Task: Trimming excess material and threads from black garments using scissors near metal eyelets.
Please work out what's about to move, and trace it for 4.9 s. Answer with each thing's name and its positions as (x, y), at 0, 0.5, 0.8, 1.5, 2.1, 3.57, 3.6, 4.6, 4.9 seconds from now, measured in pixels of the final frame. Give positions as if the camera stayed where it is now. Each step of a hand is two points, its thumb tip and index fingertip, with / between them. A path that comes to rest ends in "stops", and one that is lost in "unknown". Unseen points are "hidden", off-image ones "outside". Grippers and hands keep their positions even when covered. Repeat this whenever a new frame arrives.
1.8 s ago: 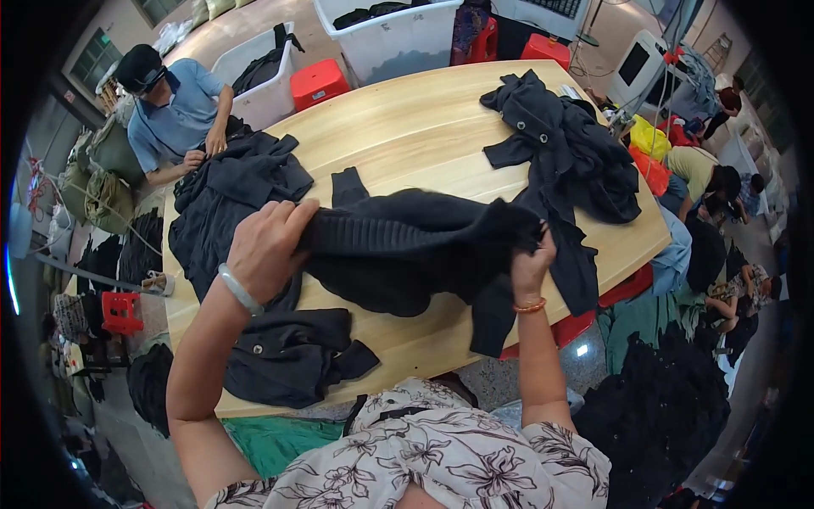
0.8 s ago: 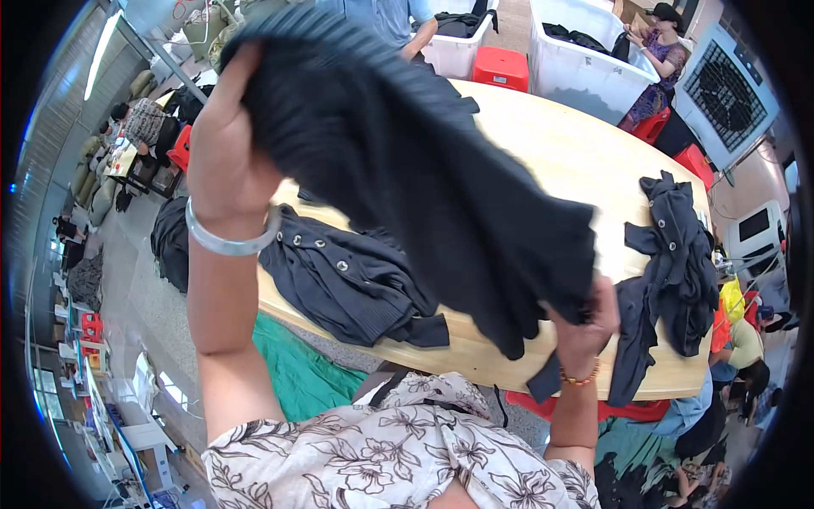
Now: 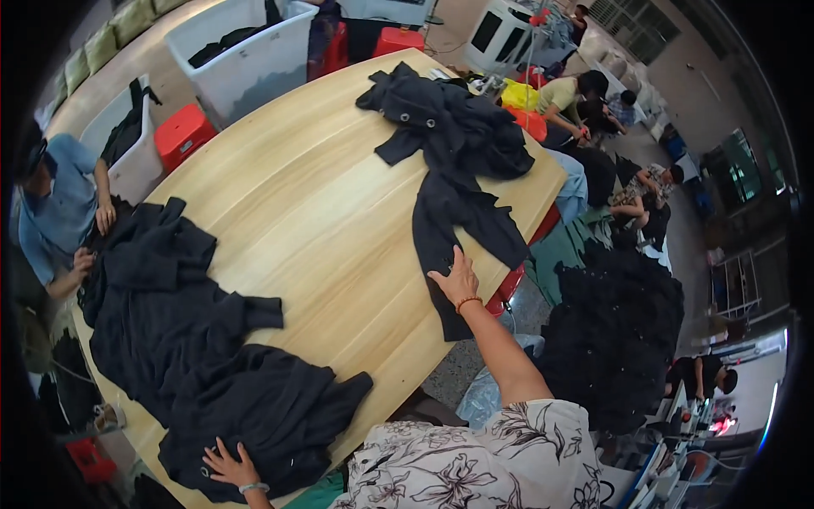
black knit cardigan with buttons: (265, 414) (224, 432) stops
black knit cardigan with buttons: (452, 204) (416, 206) (405, 210) (380, 214) (410, 251) (324, 347) (321, 349) (258, 400) (269, 394)
small dark thread snips: hidden hidden hidden (402, 236) hidden (454, 330) (450, 331) (307, 410) (304, 408)
left hand: (237, 444)/(217, 441) (358, 287)/(327, 265) (369, 248)/(343, 219) (354, 270)/(348, 251) (341, 231)/(322, 221) (285, 391)/(284, 381) (287, 394)/(286, 384) (295, 413)/(302, 401) (295, 411)/(302, 397)
right hand: (432, 273)/(457, 245) (373, 389)/(356, 379) (425, 389)/(415, 388) (394, 237)/(395, 227) (469, 254)/(451, 239) (443, 333)/(447, 325) (439, 335)/(444, 325) (316, 417)/(302, 396) (314, 413)/(301, 393)

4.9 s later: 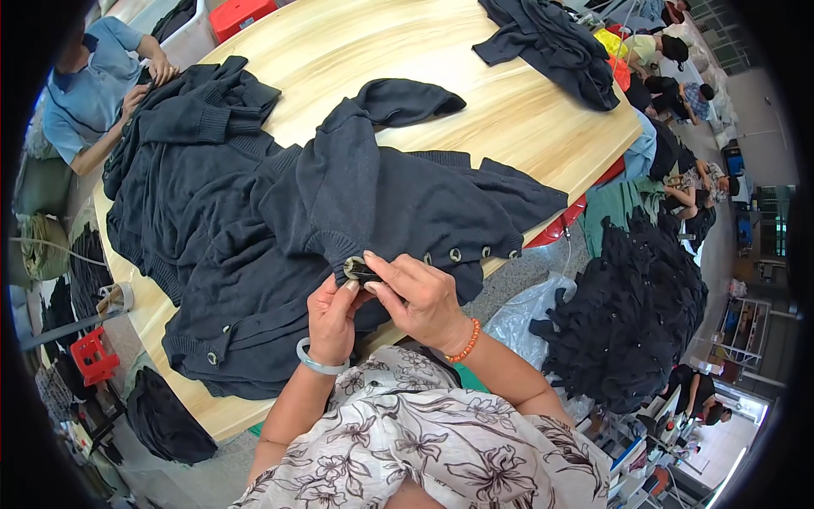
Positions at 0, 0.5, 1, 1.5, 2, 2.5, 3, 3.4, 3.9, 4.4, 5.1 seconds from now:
small dark thread snips: (369, 276) (372, 268) (368, 267) (400, 269) (414, 266) (390, 292) (393, 273) (392, 279) (386, 312) (392, 311) (378, 289)
left hand: (350, 282)/(363, 265) (351, 278)/(364, 259) (353, 277)/(364, 260) (354, 277)/(367, 260) (360, 286)/(377, 272) (374, 291)/(373, 259) (358, 281)/(358, 250) (358, 278)/(364, 254) (355, 288)/(360, 267) stops
right hand: (378, 285)/(371, 254) (382, 276)/(376, 250) (377, 276)/(371, 249) (388, 270)/(388, 235) (385, 259)/(382, 251) (395, 280)/(379, 266) (381, 282)/(373, 255) (381, 280)/(374, 267) (395, 298)/(382, 278) (392, 298)/(383, 283) (392, 300)/(387, 265)

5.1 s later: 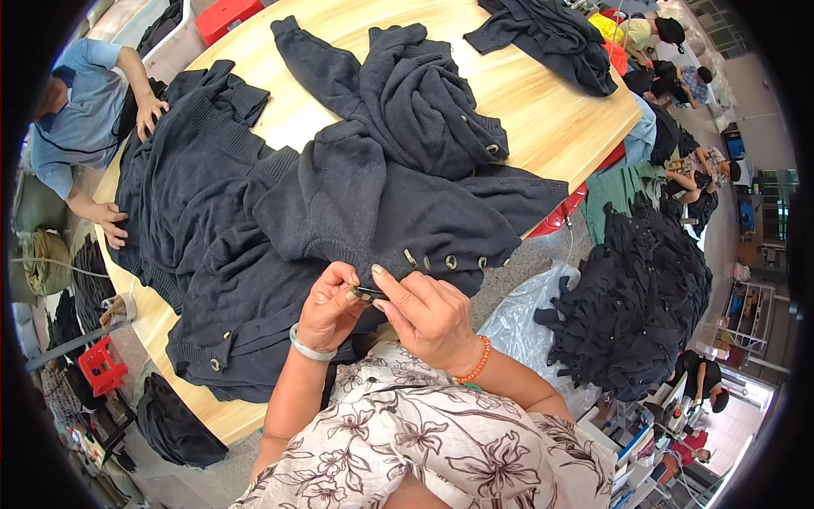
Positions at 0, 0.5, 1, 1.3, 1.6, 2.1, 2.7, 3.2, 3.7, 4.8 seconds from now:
small dark thread snips: (371, 293) (426, 289) (396, 288) (398, 284) (408, 270) (386, 263) (409, 297) (475, 362) (613, 487) (424, 302)
left hand: (351, 292)/(349, 281) (364, 287)/(355, 270) (377, 289)/(375, 256) (377, 286)/(376, 251) (377, 287)/(374, 255) (296, 272)/(296, 250) (330, 290)/(361, 265) (333, 272)/(347, 267) (326, 277)/(344, 267) (339, 280)/(351, 270)
right hand: (386, 302)/(379, 268) (397, 294)/(408, 250) (392, 297)/(401, 279) (399, 293)/(406, 282) (400, 275)/(411, 276) (386, 277)/(379, 260) (402, 286)/(394, 272) (543, 371)/(526, 379) outside (408, 298)/(405, 258)

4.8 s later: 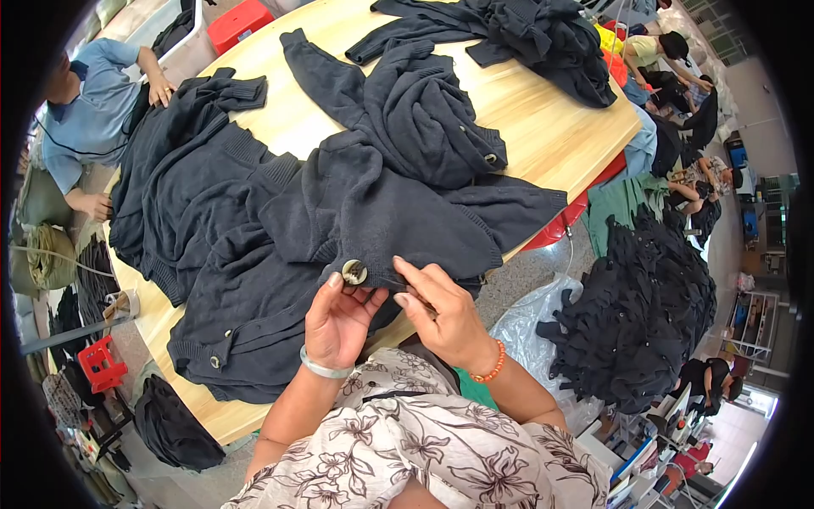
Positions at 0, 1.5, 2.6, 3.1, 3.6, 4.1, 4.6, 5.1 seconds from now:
small dark thread snips: (420, 300) (384, 286) (423, 272) (396, 280) (380, 283) (424, 289) (398, 279) (391, 281)
left hand: (338, 277)/(349, 268) (348, 282)/(355, 278) (352, 284)/(362, 279) (355, 283)/(367, 280) (357, 281)/(370, 277) (356, 271)/(364, 281) (357, 273)/(372, 279) (363, 275)/(379, 277)
right hand: (404, 296)/(402, 257) (398, 297)/(394, 267) (404, 277)/(404, 255) (388, 285)/(381, 273) (396, 281)/(393, 273) (410, 297)/(411, 268) (412, 291)/(408, 261) (406, 289)/(401, 264)

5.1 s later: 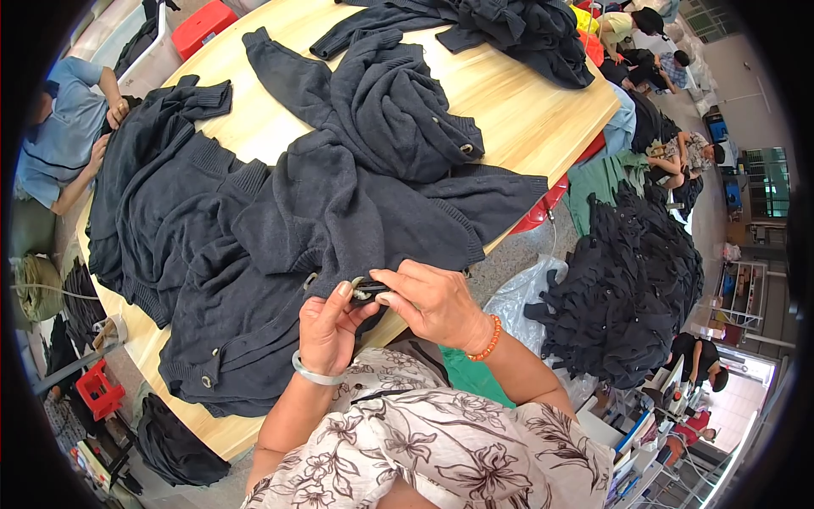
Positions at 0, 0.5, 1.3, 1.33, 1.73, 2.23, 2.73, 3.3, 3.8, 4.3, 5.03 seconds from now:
black knit cardigan with buttons: (362, 214) (365, 214) (370, 217) (369, 218) (370, 218) (367, 216) (364, 214) (362, 215) (361, 215) (367, 215) (380, 213)
small dark thread snips: (371, 290) (407, 280) (363, 326) (362, 326) (397, 300) (365, 305) (406, 301) (404, 291) (402, 282) (361, 305) (361, 301)
left hand: (342, 285)/(359, 286) (340, 282)/(354, 286) (335, 301)/(346, 300) (335, 301)/(345, 302) (333, 305)/(351, 294) (334, 303)/(343, 281) (334, 303)/(341, 276) (335, 307)/(337, 304) (324, 301)/(341, 273) (330, 303)/(339, 279) (333, 290)/(342, 276)
right hand: (388, 297)/(380, 272) (387, 294)/(389, 263) (379, 310)/(365, 295) (378, 311)/(365, 296) (380, 307)/(380, 289) (377, 319)/(373, 282) (377, 305)/(382, 262) (374, 296)/(369, 292) (387, 301)/(384, 258) (374, 320)/(369, 280) (373, 307)/(366, 276)

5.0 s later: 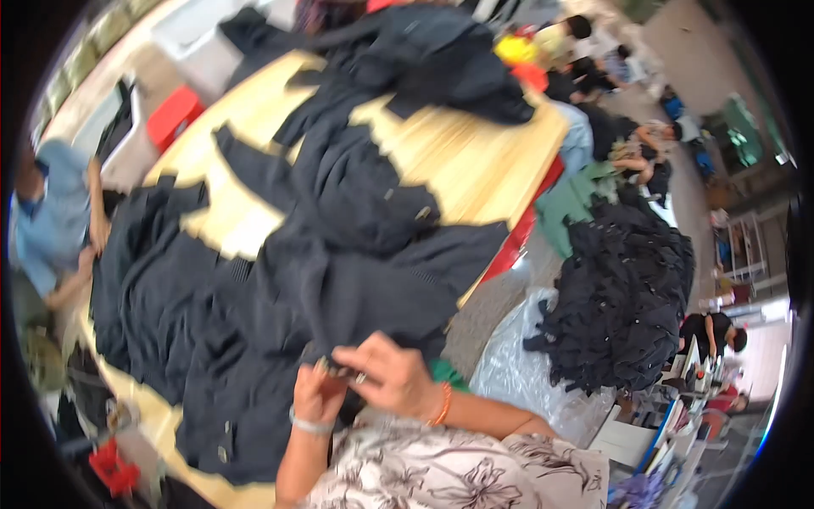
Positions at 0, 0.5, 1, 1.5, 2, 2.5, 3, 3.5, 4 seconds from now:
black knit cardigan with buttons: (350, 293) (342, 294) (348, 301) (347, 300) (354, 298) (350, 296) (343, 292) (329, 307) (330, 303)
small dark thread snips: (343, 372) (333, 368) (332, 360) (339, 355) (339, 357) (340, 358) (335, 368) (331, 379) (328, 374)
left hand: (321, 365)/(327, 352) (311, 361)/(319, 360) (335, 373)/(308, 340) (323, 362)/(327, 349) (322, 368)/(331, 363) (330, 369)/(330, 362) (325, 368)/(325, 370) (315, 374)/(315, 375) (317, 371)/(317, 373)
right hand: (356, 375)/(344, 350) (340, 366)/(339, 355) (337, 364)/(339, 354) (331, 363)/(334, 359) (332, 365)/(337, 365) (337, 367)/(342, 365) (350, 365)/(349, 344) (343, 385)/(337, 368) (344, 382)/(338, 368)

